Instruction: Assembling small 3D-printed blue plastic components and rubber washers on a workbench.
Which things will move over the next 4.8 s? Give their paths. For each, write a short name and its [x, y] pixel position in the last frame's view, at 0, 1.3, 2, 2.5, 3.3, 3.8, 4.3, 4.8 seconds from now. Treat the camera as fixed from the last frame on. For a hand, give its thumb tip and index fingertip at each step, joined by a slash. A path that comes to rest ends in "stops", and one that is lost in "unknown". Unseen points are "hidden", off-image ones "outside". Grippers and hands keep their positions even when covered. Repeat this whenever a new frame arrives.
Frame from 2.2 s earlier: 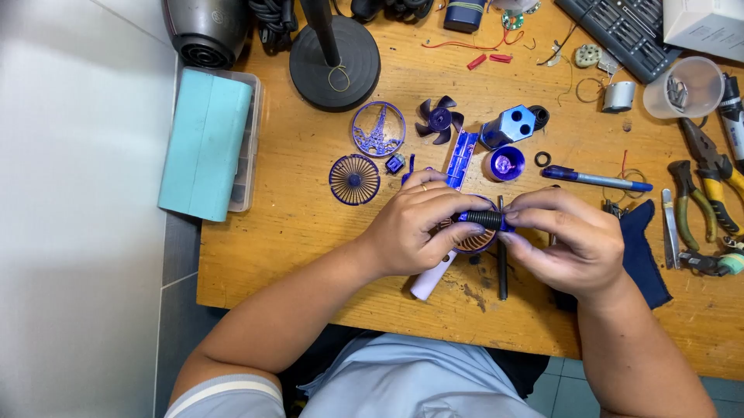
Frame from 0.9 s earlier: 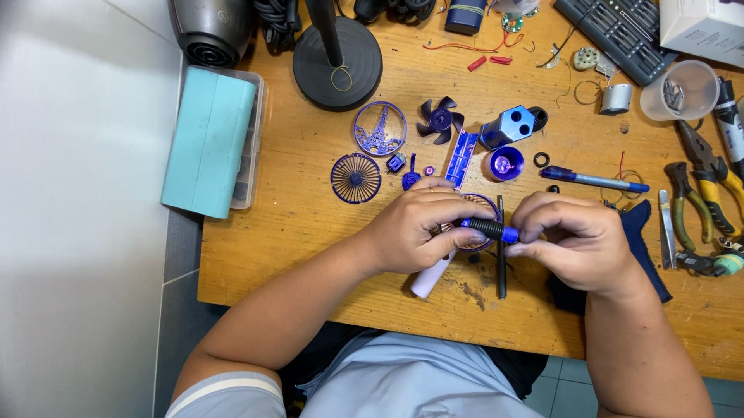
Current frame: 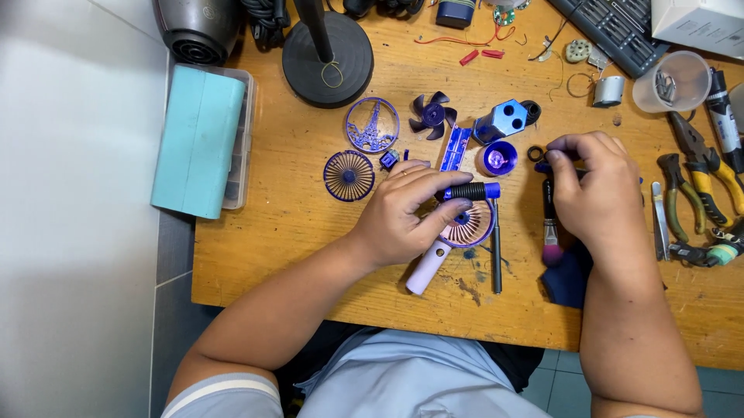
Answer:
blue tube with black ribbed rings: [470, 192] [484, 217] [479, 211] [481, 214] [477, 215] [479, 216] [477, 214] [474, 204]
left hand: [464, 206]/[468, 180] [478, 226]/[481, 202] [475, 221]/[475, 199] [474, 225]/[476, 204] [475, 226]/[475, 204] [468, 223]/[470, 206] [467, 221]/[469, 205] [458, 208]/[460, 194]
right hand: [555, 154]/[555, 149] [482, 228]/[488, 208] [488, 217]/[490, 206] [492, 225]/[497, 210] [487, 221]/[488, 215] [488, 231]/[498, 211] [481, 226]/[490, 212] [499, 225]/[512, 210]

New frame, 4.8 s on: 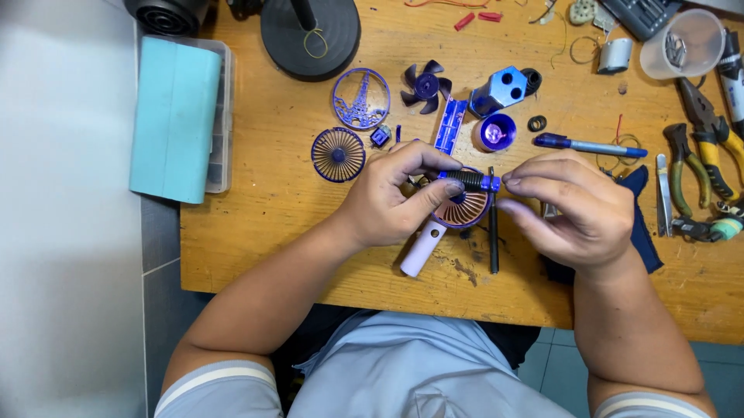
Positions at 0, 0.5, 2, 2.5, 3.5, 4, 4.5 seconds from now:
blue tube with black ribbed rings: [470, 180] [474, 186] [476, 190] [478, 204] [464, 169] stops
black rubber washer: [491, 182] [492, 189] [499, 197] [502, 215] [561, 114] [536, 121] [537, 121]
left hand: [453, 185]/[455, 169] [462, 194]/[468, 174] [463, 197]/[469, 179] [462, 207]/[467, 189] [449, 181]/[446, 157] [449, 180]/[445, 158] [446, 186]/[443, 163]
right hand: [496, 202]/[510, 186] [488, 195]/[492, 179] [488, 206]/[503, 186] [492, 232]/[506, 208] [562, 111]/[562, 107] [544, 114]/[541, 116] [543, 127]/[557, 116]

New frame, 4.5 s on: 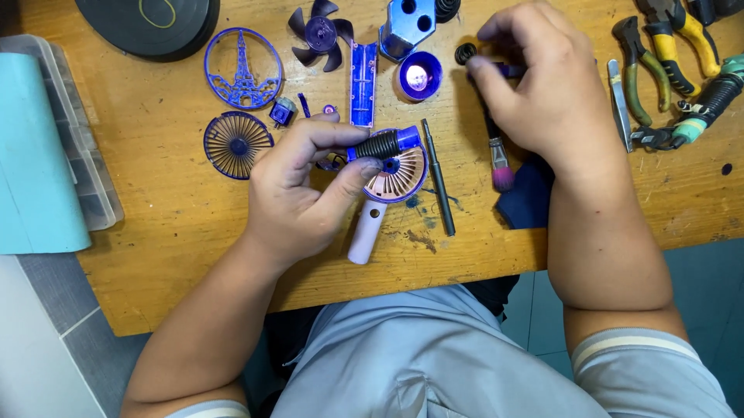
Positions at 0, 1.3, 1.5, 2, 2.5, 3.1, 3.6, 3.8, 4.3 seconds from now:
blue tube with black ribbed rings: [384, 144] [385, 147] [385, 149] [386, 149] [386, 150] [388, 146] [399, 166] [399, 159] [405, 168]
black rubber washer: [467, 51] [494, 29] [494, 36] [489, 54] stops
left hand: [368, 164]/[358, 135] [372, 165]/[360, 137] [375, 167]/[361, 141] [375, 168]/[360, 141] [372, 167]/[360, 141] [374, 165]/[363, 136] [389, 177]/[390, 147] [386, 172]/[388, 144] [393, 178]/[394, 153]
right hand: [476, 58]/[489, 40] [496, 31]/[505, 35] [501, 43]/[511, 45] [494, 56]/[503, 57] [490, 63]/[507, 35] [501, 42]/[498, 18] [411, 178]/[407, 152] [412, 171]/[410, 149] [420, 173]/[421, 158]

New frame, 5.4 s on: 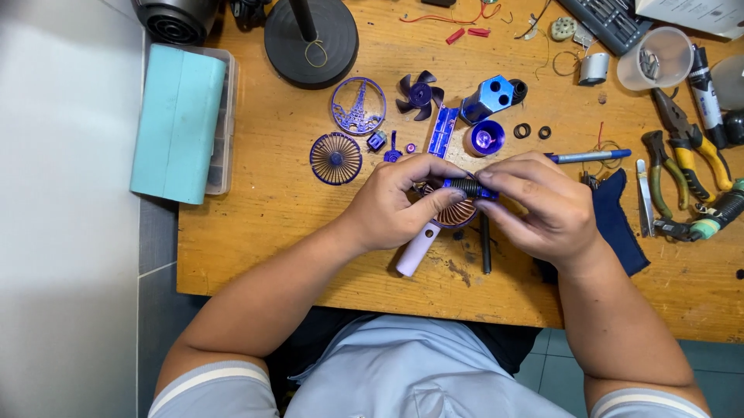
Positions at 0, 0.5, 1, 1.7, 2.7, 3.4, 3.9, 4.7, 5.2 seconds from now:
blue tube with black ribbed rings: [470, 187] [470, 184] [466, 180] [457, 180] [459, 181] [457, 180] [458, 180] [457, 177] [463, 173]
black rubber washer: [485, 192] [491, 187] [506, 168] [558, 119] [545, 130] [549, 126] [548, 127] hidden hidden
left hand: [458, 193]/[464, 176] [459, 192]/[462, 176] [451, 187]/[457, 167] [443, 190]/[442, 168] [445, 191]/[445, 169] [444, 191]/[442, 166] [444, 190]/[444, 166] [443, 186]/[443, 164] [450, 184]/[451, 163]
right hand: [476, 194]/[479, 182] [490, 186]/[485, 178] [520, 165]/[511, 161] [569, 113]/[561, 113] [541, 143]/[557, 122] [552, 130]/[558, 120] [548, 132]/[557, 122] [546, 134]/[553, 129] [546, 133]/[552, 128]

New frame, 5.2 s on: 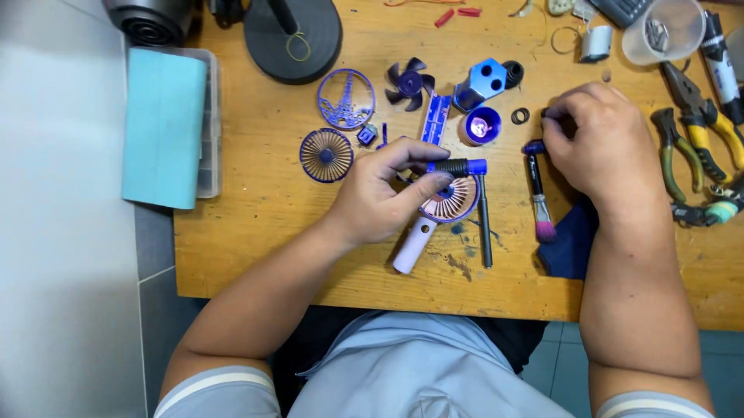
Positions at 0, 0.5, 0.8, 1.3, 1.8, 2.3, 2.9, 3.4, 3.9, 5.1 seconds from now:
blue tube with black ribbed rings: [457, 167] [459, 167] [460, 169] [457, 167] [465, 191] [464, 188] [462, 182] [460, 175] [454, 173] [453, 180]
black rubber washer: hidden hidden hidden hidden hidden [482, 189] [484, 184] [492, 177] [565, 98] [521, 116]
left hand: [444, 179]/[444, 157] [444, 179]/[445, 159] [444, 180]/[447, 159] [443, 178]/[444, 156] [461, 203]/[465, 167] [457, 199]/[462, 173] [455, 194]/[458, 170] [451, 191]/[452, 166] [448, 189]/[444, 162] [449, 195]/[445, 167]
right hand: [548, 119]/[555, 114] [545, 120]/[551, 111] [547, 119]/[551, 112] [551, 111]/[561, 97] [465, 200]/[467, 184] [476, 193]/[478, 184] [477, 188]/[478, 176] [490, 187]/[497, 173] [566, 102]/[570, 86] [519, 127]/[531, 103]

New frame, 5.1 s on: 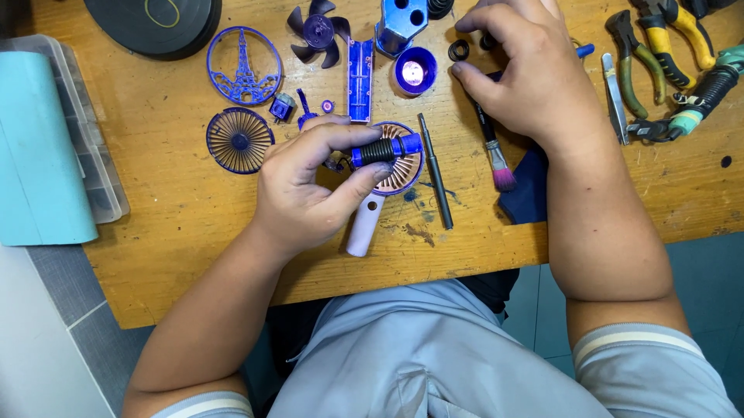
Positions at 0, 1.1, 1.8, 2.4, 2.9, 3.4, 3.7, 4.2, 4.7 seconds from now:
blue tube with black ribbed rings: [386, 149] [387, 149] [387, 151] [387, 151] [390, 151] [398, 161] stops
black rubber washer: [459, 49] [450, 49] [445, 51] stops
black rubber washer: [401, 146] [402, 147] [403, 149] [403, 148] [405, 148] [414, 161] [423, 152] [424, 152] [434, 152]
left hand: [384, 166]/[373, 134] [385, 167]/[373, 134] [387, 167]/[375, 137] [386, 169]/[374, 136] [387, 169]/[376, 134] [395, 177]/[387, 144] [391, 172]/[382, 141] stops
right hand: [459, 63]/[467, 31] [456, 55]/[467, 52] [452, 56]/[460, 52] [451, 59]/[459, 54] [501, 82]/[473, 63] [403, 174]/[403, 143] [411, 163]/[417, 136] [413, 166]/[421, 141] [421, 176]/[436, 148]

